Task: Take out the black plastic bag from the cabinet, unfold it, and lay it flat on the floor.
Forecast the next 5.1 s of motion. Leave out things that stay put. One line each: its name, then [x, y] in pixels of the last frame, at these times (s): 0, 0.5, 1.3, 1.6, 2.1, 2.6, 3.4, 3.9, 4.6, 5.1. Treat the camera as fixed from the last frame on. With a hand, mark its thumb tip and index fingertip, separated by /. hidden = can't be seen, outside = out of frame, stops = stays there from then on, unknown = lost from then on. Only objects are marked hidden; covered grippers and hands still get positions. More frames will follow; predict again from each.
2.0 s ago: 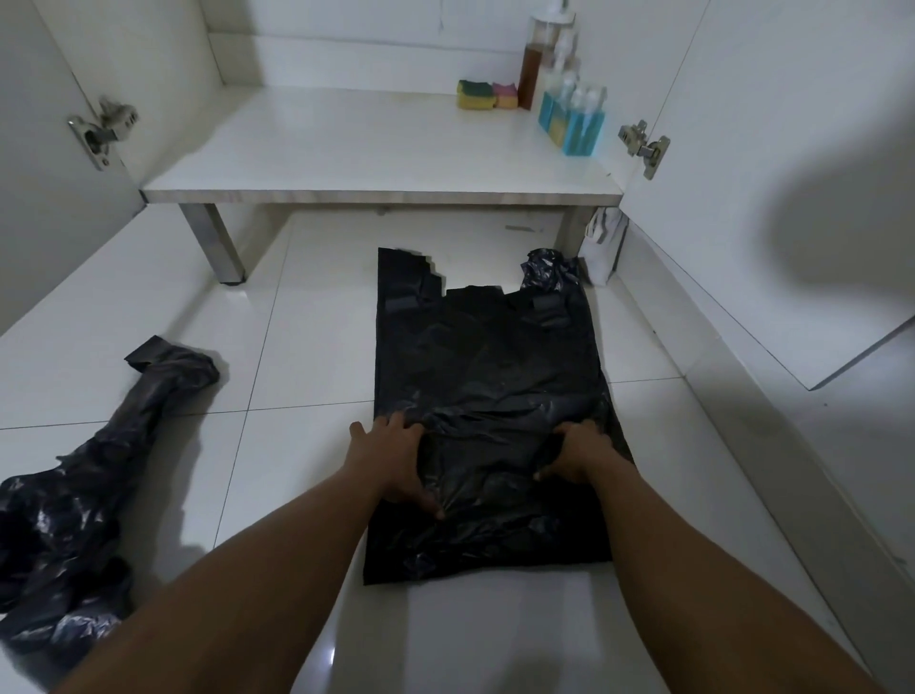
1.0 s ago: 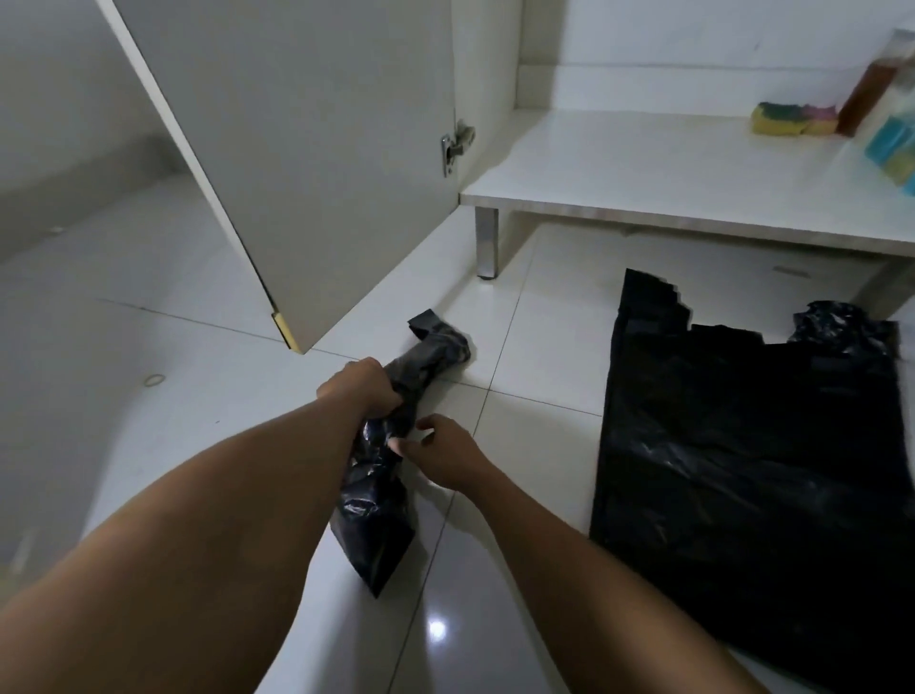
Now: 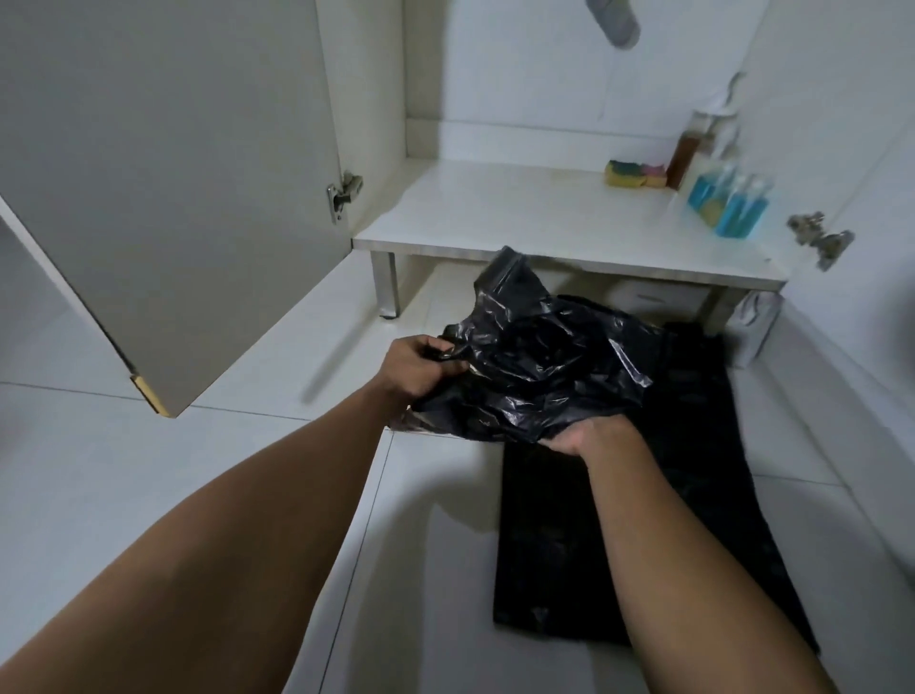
black plastic bag: [536, 361] [504, 400] [637, 483] [644, 495] [637, 491] [635, 491] [609, 474] [606, 444] [614, 456] [625, 470]
left hand: [466, 370]/[452, 359] [470, 372]/[450, 334] [562, 460]/[536, 401] [562, 493]/[544, 454] [586, 521]/[535, 463] [554, 612]/[573, 485] [572, 359]/[532, 342] [578, 324]/[575, 330] [584, 446]/[575, 389] [580, 450]/[561, 387]
right hand: [546, 362]/[527, 393] [581, 412]/[578, 397] [750, 483]/[770, 468] [753, 485]/[752, 484] [717, 495]/[740, 483] [685, 571]/[705, 496] [631, 457]/[655, 404] [623, 472]/[643, 425] [624, 458]/[653, 424] [678, 405]/[680, 392]

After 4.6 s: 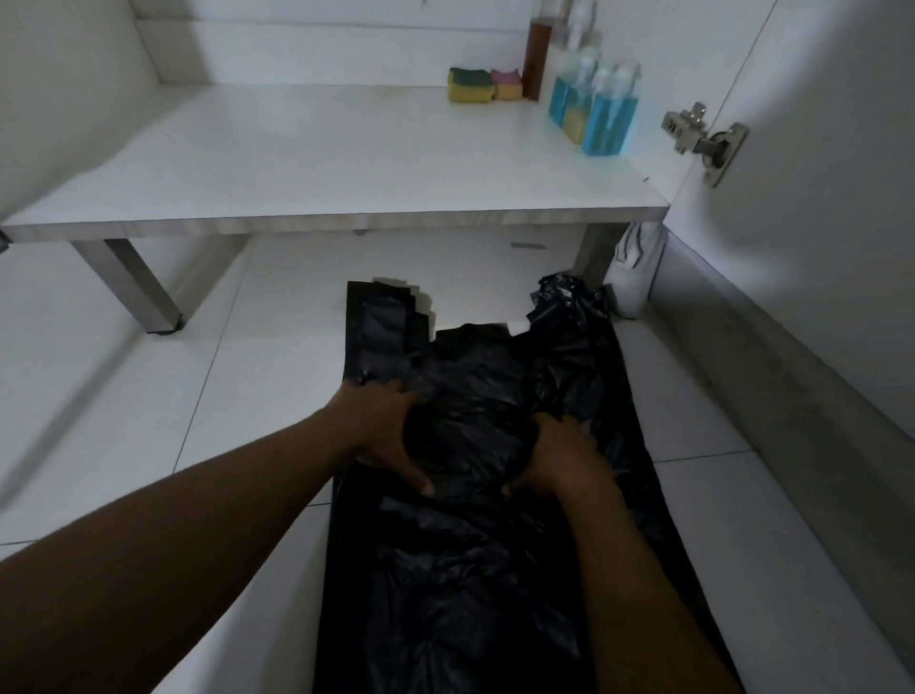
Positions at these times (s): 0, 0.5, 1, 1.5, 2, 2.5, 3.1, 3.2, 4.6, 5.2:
stack of black plastic bags: hidden hidden [498, 503] [495, 522] [497, 509] [490, 477] [501, 562] [501, 581] [521, 664] [505, 640]
black plastic bag: [479, 494] [498, 504] hidden hidden hidden hidden hidden hidden hidden hidden
left hand: [434, 492]/[427, 396] [432, 496]/[411, 395] [385, 379]/[350, 379] [371, 378]/[353, 380] [385, 374]/[374, 385] [359, 335]/[367, 317] [331, 428]/[348, 416] [332, 469]/[352, 457] [416, 599]/[364, 620] [379, 571]/[344, 572]
right hand: [496, 487]/[533, 423] [558, 394]/[563, 370] [584, 367]/[593, 368] [581, 371]/[575, 364] [559, 363]/[563, 354] [574, 322]/[572, 307] [616, 404]/[624, 408] [617, 462]/[622, 446] [577, 578]/[550, 548] [665, 611]/[674, 602]

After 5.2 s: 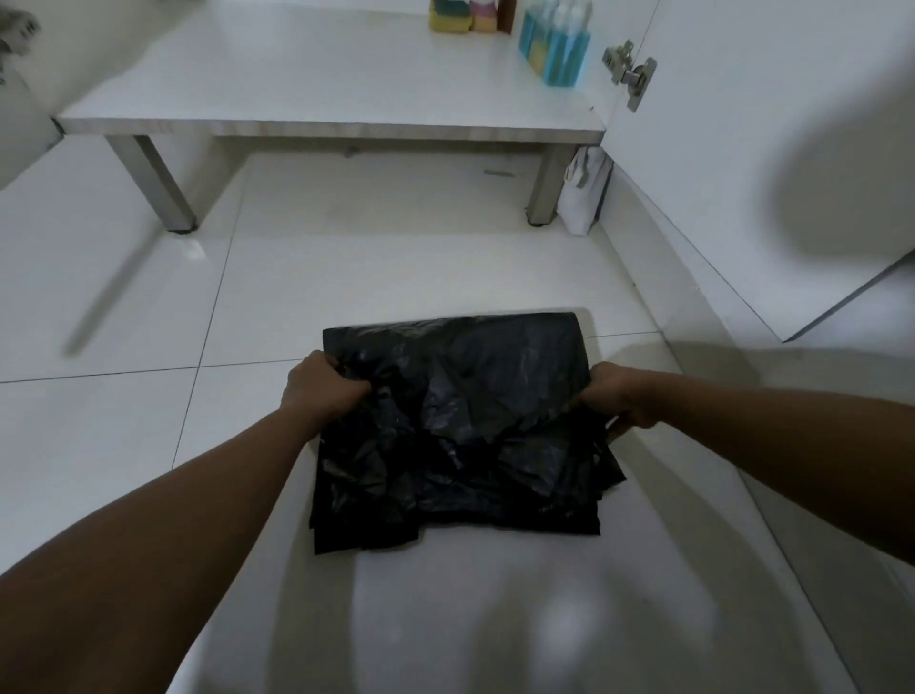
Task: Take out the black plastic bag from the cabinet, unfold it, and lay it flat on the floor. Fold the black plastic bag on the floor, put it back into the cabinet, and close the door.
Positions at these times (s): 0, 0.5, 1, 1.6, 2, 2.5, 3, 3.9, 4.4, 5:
stack of black plastic bags: [460, 426] [466, 422] [461, 394] [434, 331] [429, 369] [434, 382] [435, 384] [431, 370] [388, 259] [97, 11]
left hand: [374, 383]/[349, 381] [377, 330]/[344, 286] [372, 330]/[371, 311] [338, 265]/[327, 254] [377, 406]/[348, 336] [381, 449]/[349, 409] [363, 362]/[306, 318] [335, 389]/[334, 371] [316, 332]/[316, 321] [182, 188]/[196, 202]
right hand: [569, 410]/[578, 409] [553, 314]/[541, 288] [513, 317]/[521, 315] [535, 277]/[525, 256] [553, 382]/[528, 369] [508, 421]/[514, 407] [530, 358]/[563, 331] [535, 349]/[525, 348] [477, 185]/[470, 173] outside

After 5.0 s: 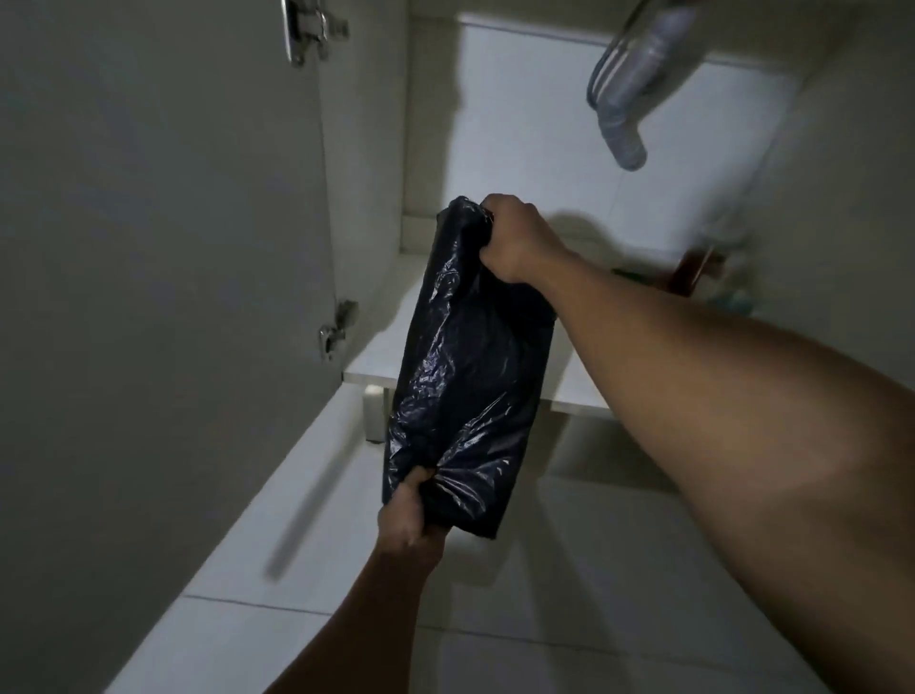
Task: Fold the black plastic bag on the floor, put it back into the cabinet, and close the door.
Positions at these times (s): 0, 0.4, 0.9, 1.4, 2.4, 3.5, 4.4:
stack of black plastic bags: [465, 372] [413, 254] [404, 284] [404, 276] [762, 154] stops
left hand: [446, 471]/[438, 467] [410, 371]/[409, 375] [401, 345]/[399, 347] [389, 326]/[382, 347] outside/[851, 234] unknown
right hand: [492, 249]/[478, 233] [445, 147]/[423, 121] [417, 224]/[406, 204] [440, 315]/[452, 315] outside unknown

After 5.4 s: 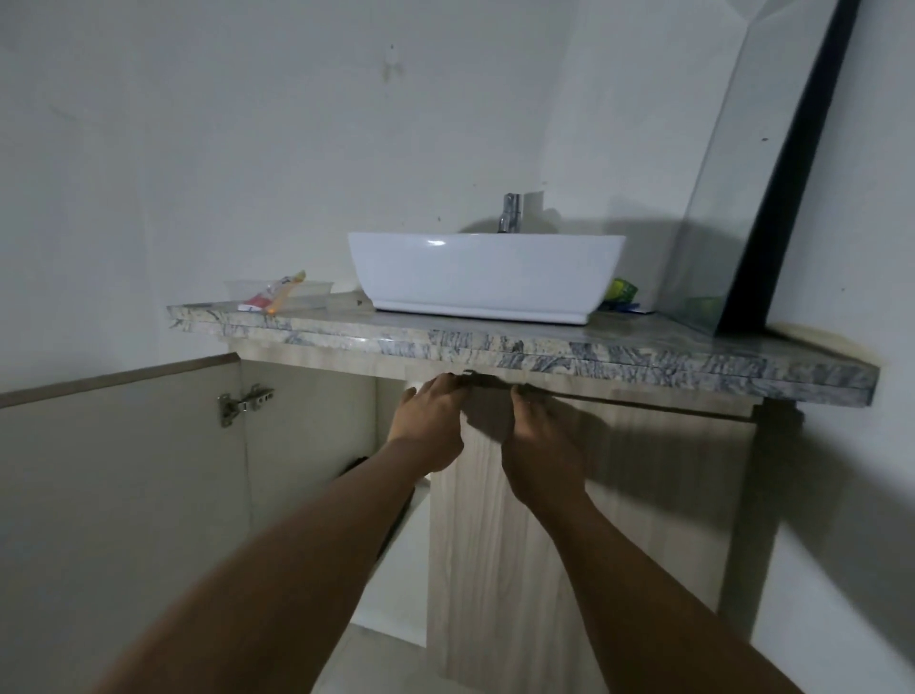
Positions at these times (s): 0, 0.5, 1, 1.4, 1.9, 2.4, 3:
wooden cabinet door: [586, 558] [594, 532] [510, 512] stops
wooden cabinet door: [114, 515] [114, 515] [58, 587] [48, 610] [55, 647] [226, 606] [304, 536]
left hand: [444, 422]/[471, 382] [419, 445]/[437, 387] outside outside outside [212, 446]/[256, 440] [327, 455]/[360, 394]
right hand: [521, 441]/[521, 397] [522, 433]/[521, 390] [292, 462]/[310, 394] outside outside [254, 459]/[254, 454] [369, 503]/[367, 428]

